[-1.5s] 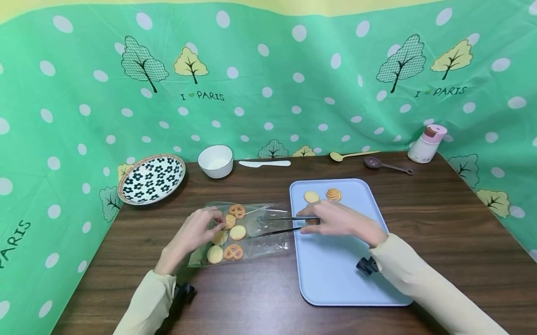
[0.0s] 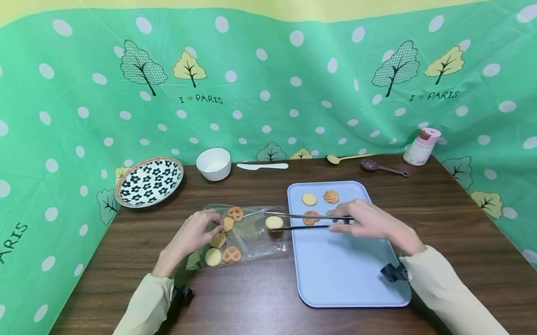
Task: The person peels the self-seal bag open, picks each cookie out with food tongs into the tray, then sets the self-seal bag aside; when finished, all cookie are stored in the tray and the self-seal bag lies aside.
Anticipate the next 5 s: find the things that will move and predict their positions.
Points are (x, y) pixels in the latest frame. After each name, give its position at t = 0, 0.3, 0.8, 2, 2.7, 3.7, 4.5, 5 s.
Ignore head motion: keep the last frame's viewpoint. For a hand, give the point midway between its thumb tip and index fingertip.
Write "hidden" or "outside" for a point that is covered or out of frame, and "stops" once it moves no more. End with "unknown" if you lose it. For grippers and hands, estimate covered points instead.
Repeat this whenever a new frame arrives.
metal food tongs: (312, 222) (344, 217) (376, 219) (345, 224) (290, 227) (267, 222) (282, 225) (283, 223)
pale round cookie: (274, 222) (305, 214) (335, 212) stops
pretzel-shaped cookie: (235, 213) (235, 213) (235, 213) (235, 213) (235, 213) (235, 214) (248, 222) (252, 220)
right hand: (336, 225) (371, 222) (404, 227) (370, 230) (314, 231) (292, 228) (309, 235) (308, 231)

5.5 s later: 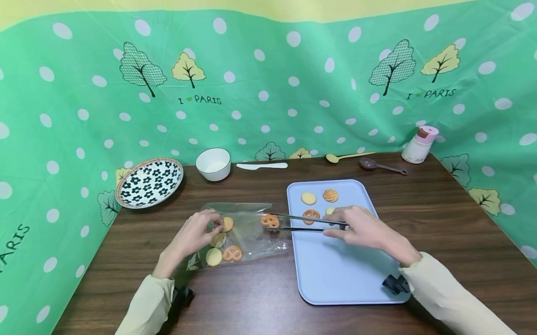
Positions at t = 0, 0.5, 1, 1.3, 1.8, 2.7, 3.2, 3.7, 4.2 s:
metal food tongs: (307, 223) (347, 227) (354, 238) (356, 239) (329, 229) (268, 243) (263, 245) (266, 243) (289, 236)
pretzel-shaped cookie: (269, 221) (305, 223) (312, 236) stops
pretzel-shaped cookie: (232, 254) (232, 254) (232, 254) (232, 254) (232, 254) (232, 254) (231, 254) (236, 249) (254, 239)
right hand: (333, 228) (373, 234) (380, 242) (384, 243) (354, 234) (295, 240) (290, 245) (293, 242) (317, 241)

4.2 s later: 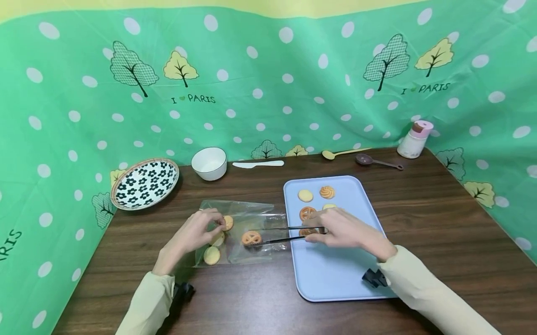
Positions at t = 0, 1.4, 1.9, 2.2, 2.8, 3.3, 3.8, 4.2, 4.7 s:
metal food tongs: (285, 234) (389, 228) (395, 228) (393, 226) (324, 228) (290, 225) (262, 223) (255, 222) (256, 221)
pretzel-shaped cookie: (251, 238) (346, 218) (351, 218) stops
right hand: (314, 238) (420, 235) (425, 236) (420, 235) (349, 232) (314, 231) (286, 223) (278, 224) (278, 222)

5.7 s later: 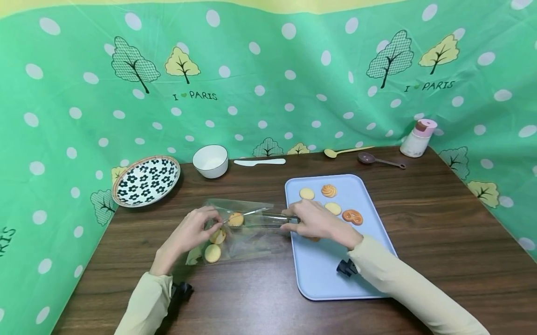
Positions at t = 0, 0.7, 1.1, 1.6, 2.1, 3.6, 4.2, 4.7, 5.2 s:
metal food tongs: (267, 221) (309, 224) (345, 228) (374, 238) (373, 237) (270, 228) (253, 229) stops
chocolate chip cookie: (236, 220) (272, 221) (305, 221) (332, 228) stops
right hand: (289, 222) (335, 231) (374, 236) (402, 249) (404, 246) (297, 230) (275, 229) (272, 228) (275, 233)

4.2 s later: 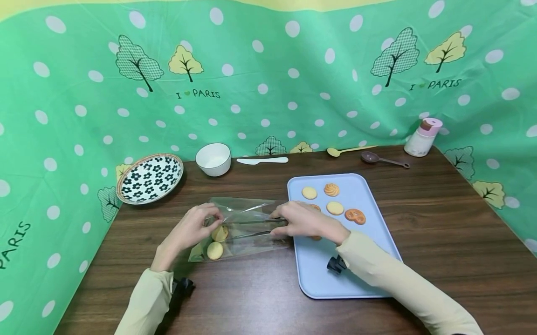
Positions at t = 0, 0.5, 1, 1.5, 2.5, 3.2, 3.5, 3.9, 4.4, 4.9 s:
metal food tongs: (255, 228) (251, 227) (251, 227) (258, 227) (273, 228) (332, 229) (359, 240) (375, 250) (375, 253) (369, 247)
chocolate chip cookie: (220, 234) (221, 230) (222, 230) (227, 230) (240, 230) (290, 227) (313, 235) (327, 246) stops
right hand: (277, 228) (274, 227) (277, 232) (281, 229) (297, 230) (359, 235) (386, 247) (404, 259) (406, 259) (399, 253)

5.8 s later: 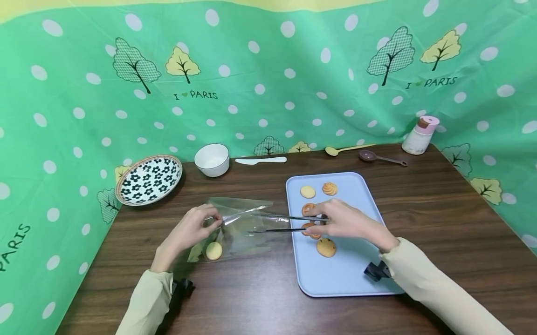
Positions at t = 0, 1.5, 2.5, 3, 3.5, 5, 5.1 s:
metal food tongs: (290, 224) (247, 232) (254, 232) (295, 223) (354, 230) (419, 225) (415, 215)
pale round cookie: (214, 250) (212, 246) (222, 242) (256, 226) (307, 226) (350, 237) (350, 237)
right hand: (315, 230) (270, 230) (279, 231) (321, 229) (381, 237) (446, 234) (445, 227)

